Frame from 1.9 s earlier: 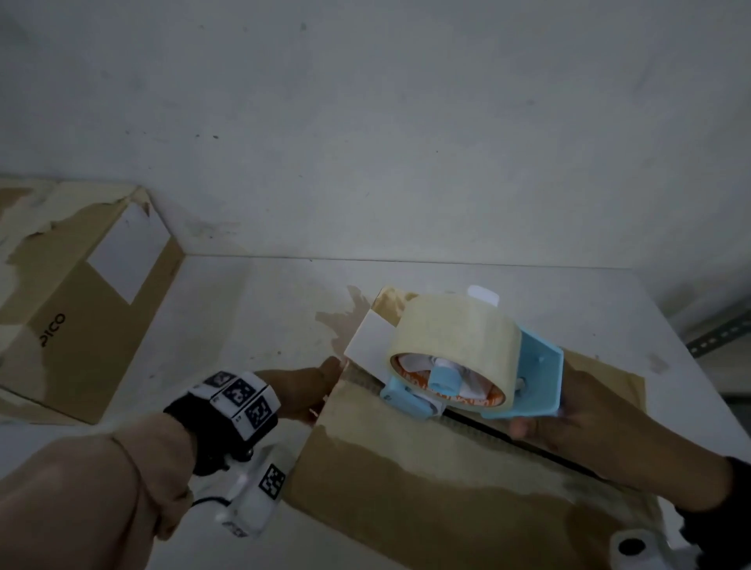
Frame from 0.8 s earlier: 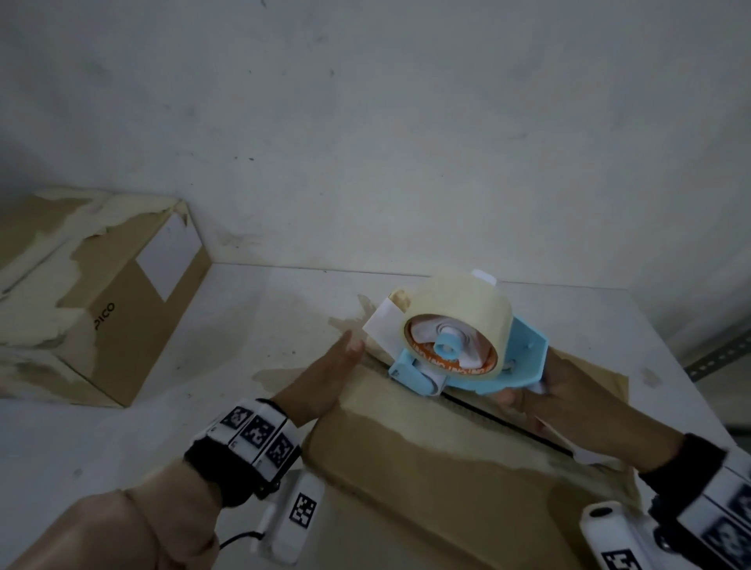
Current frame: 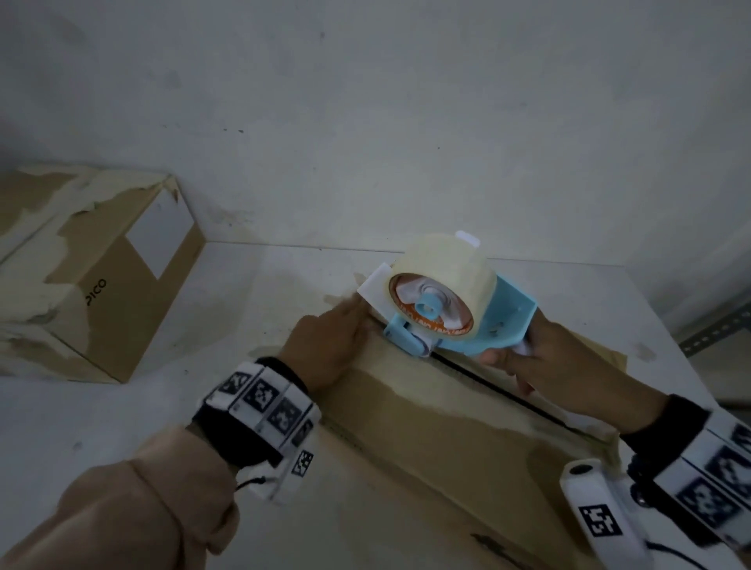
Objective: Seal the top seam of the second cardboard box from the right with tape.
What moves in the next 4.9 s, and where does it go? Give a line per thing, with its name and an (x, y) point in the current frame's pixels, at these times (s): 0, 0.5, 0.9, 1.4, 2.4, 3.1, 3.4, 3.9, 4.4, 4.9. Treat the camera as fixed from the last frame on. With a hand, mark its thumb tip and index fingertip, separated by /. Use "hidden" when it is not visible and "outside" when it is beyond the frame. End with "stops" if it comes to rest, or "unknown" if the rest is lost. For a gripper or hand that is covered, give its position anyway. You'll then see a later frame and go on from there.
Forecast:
blue tape dispenser with clear tape roll: (447, 303) (451, 302) (553, 352) (507, 326) (645, 404) (582, 380) (591, 391) (590, 401) (605, 463) (571, 397)
cardboard box with torn top seam: (458, 411) (466, 408) (455, 402) (423, 386) (421, 374) (394, 349) (395, 348) (396, 349) (400, 348) (406, 341)
left hand: (377, 318)/(373, 299) (369, 334)/(379, 299) (362, 329)/(375, 292) (397, 341)/(390, 306) (424, 344)/(410, 312) (460, 360)/(452, 322) (458, 362)/(445, 323) (461, 362)/(447, 322) (460, 361)/(447, 321) (508, 377)/(459, 325)
right hand: (476, 350)/(481, 320) (473, 356)/(488, 317) (589, 418)/(584, 377) (540, 385)/(537, 352) (676, 478)/(696, 458) (629, 458)/(605, 420) (653, 475)/(607, 418) (642, 487)/(608, 416) (672, 518)/(632, 448) (588, 450)/(608, 406)

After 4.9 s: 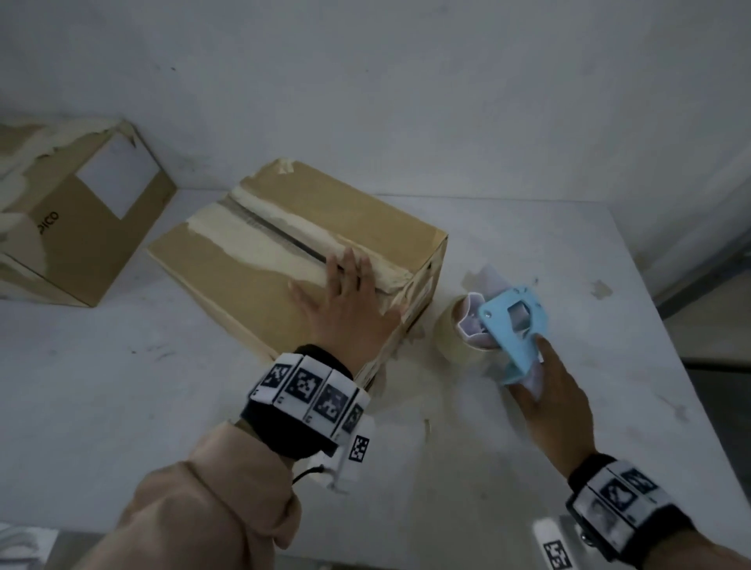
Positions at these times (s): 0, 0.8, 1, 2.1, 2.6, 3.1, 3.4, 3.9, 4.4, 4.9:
blue tape dispenser with clear tape roll: (495, 329) (491, 335) (491, 335) (491, 335) (491, 335) (491, 335) (484, 337) (495, 317) (417, 172) (356, 137)
cardboard box with torn top seam: (307, 266) (298, 277) (298, 275) (270, 210) (291, 203) (297, 225) stops
left hand: (403, 299)/(364, 251) (311, 283)/(321, 266) (273, 237)/(264, 204) (280, 263)/(298, 253) (289, 237)/(297, 211) (307, 242)/(298, 217) (303, 243)/(295, 221) (300, 243)/(291, 227) (299, 263)/(285, 261) (233, 161)/(263, 183)
right hand: (501, 379)/(532, 339) (347, 304)/(343, 288) (344, 306)/(344, 294) (295, 238)/(316, 243) (317, 247)/(339, 251) (425, 306)/(455, 286) (469, 358)/(516, 353) (480, 352)/(530, 326) (431, 205)/(431, 211) (345, 170)/(374, 177)

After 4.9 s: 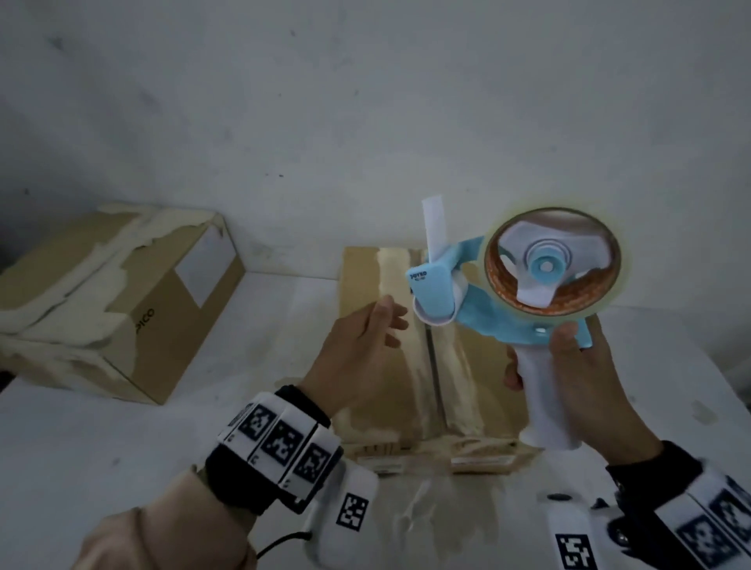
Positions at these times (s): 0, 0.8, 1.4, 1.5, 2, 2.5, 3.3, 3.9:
blue tape dispenser with clear tape roll: (528, 284) (534, 288) (546, 289) (548, 289) (552, 300) (518, 306) (500, 362) (448, 381)
left hand: (385, 292)/(409, 312) (434, 304)/(452, 305) (428, 301)/(450, 305) (432, 302)/(451, 306) (401, 306)/(412, 311) (398, 317)/(404, 324) (339, 374)/(340, 386) (306, 405)/(309, 417)
right hand: (575, 346)/(523, 313) (555, 323)/(505, 317) (576, 337)/(508, 322) (574, 338)/(508, 331) (582, 328)/(572, 323) (564, 340)/(552, 311) (569, 411)/(535, 326) (520, 423)/(499, 353)

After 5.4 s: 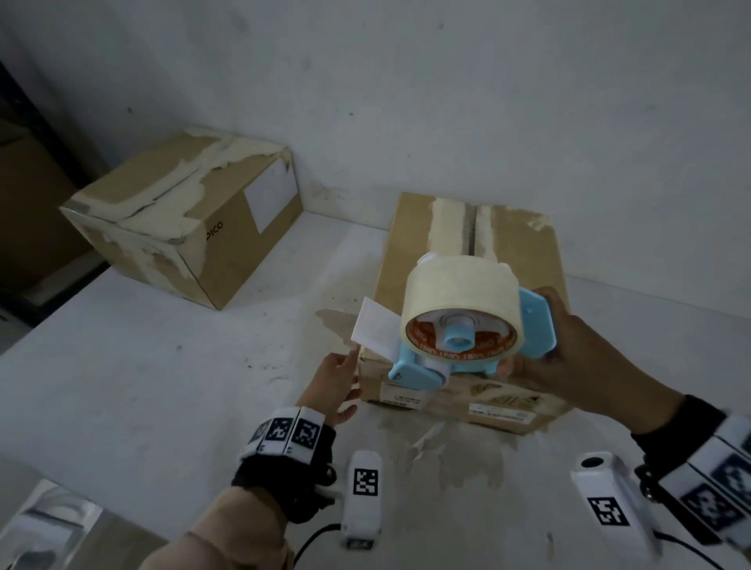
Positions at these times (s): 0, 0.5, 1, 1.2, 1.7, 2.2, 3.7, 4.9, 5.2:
blue tape dispenser with clear tape roll: (460, 327) (441, 321) (407, 284) (437, 293) (561, 335) (619, 357) (571, 422) (570, 405) (570, 405)
cardboard box with torn top seam: (467, 311) (467, 311) (459, 293) (463, 296) (459, 287) (462, 291) (459, 291) (450, 286) (450, 286)
left hand: (356, 343)/(361, 359) (355, 335)/(357, 343) (336, 314)/(333, 311) (352, 297)/(349, 299) (388, 300)/(363, 270) (445, 324)/(391, 282) (420, 311)/(407, 287) (414, 329)/(413, 302) (376, 319)/(387, 292)
right hand: (510, 375)/(508, 303) (468, 378)/(495, 302) (441, 331)/(459, 268) (473, 341)/(490, 282) (592, 397)/(592, 326) (650, 417)/(655, 351) (598, 488)/(613, 436) (447, 339)/(472, 325) (483, 357)/(500, 334)

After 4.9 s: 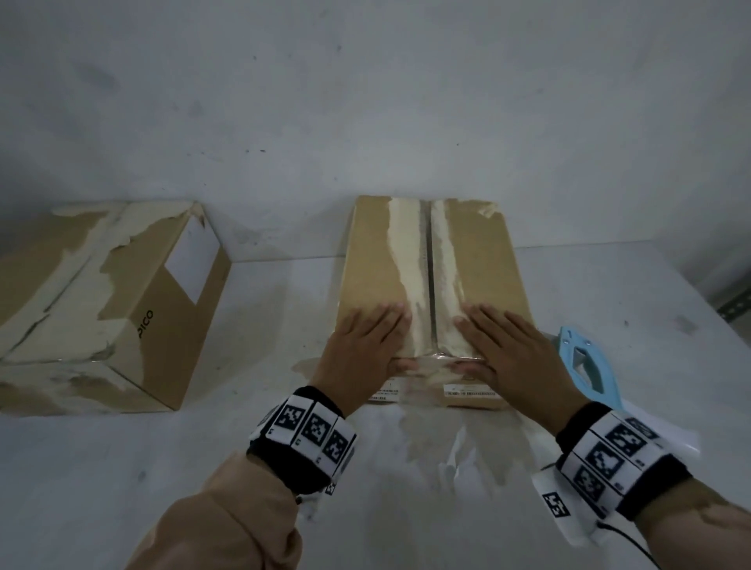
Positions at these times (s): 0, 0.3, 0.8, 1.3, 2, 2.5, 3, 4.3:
left hand: (418, 354)/(400, 325) (376, 358)/(373, 325) (429, 351)/(377, 340) (347, 353)/(335, 321) (327, 363)/(329, 342) (310, 353)/(332, 335) (328, 341)/(323, 324) (339, 354)/(330, 344)
right hand: (454, 352)/(464, 327) (495, 357)/(493, 327) (472, 362)/(484, 335) (513, 367)/(534, 348) (533, 368)/(517, 337) (539, 359)/(513, 337) (505, 369)/(504, 328) (502, 384)/(506, 340)

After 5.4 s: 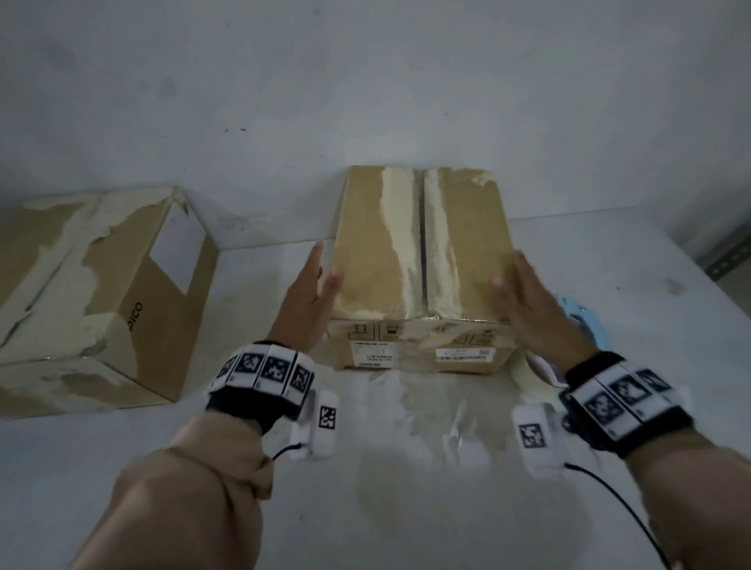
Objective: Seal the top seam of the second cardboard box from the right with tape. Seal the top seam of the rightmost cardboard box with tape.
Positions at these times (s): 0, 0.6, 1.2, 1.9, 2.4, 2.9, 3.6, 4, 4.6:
blue tape dispenser with clear tape roll: (566, 347) (566, 347) (566, 347) (570, 344) (623, 291) (597, 155) (486, 147) (510, 127) (500, 155)
cardboard box with torn top seam: (422, 268) (422, 277) (454, 329) (464, 334) (459, 332) (450, 334) (460, 363) (458, 335) (458, 335)
left hand: (348, 260)/(324, 241) (366, 316)/(326, 278) (438, 401)/(353, 337) (432, 390)/(345, 333) (378, 324)/(319, 286) (385, 284)/(344, 244) (376, 320)/(364, 301) (384, 165)/(417, 200) (410, 210)/(424, 210)
right hand: (487, 278)/(502, 254) (491, 307)/(507, 272) (519, 388)/(537, 315) (569, 401)/(600, 337) (647, 328)/(663, 299) (641, 186)/(621, 179) (531, 183)/(528, 165) (552, 158)/(535, 139) (543, 186)/(514, 171)

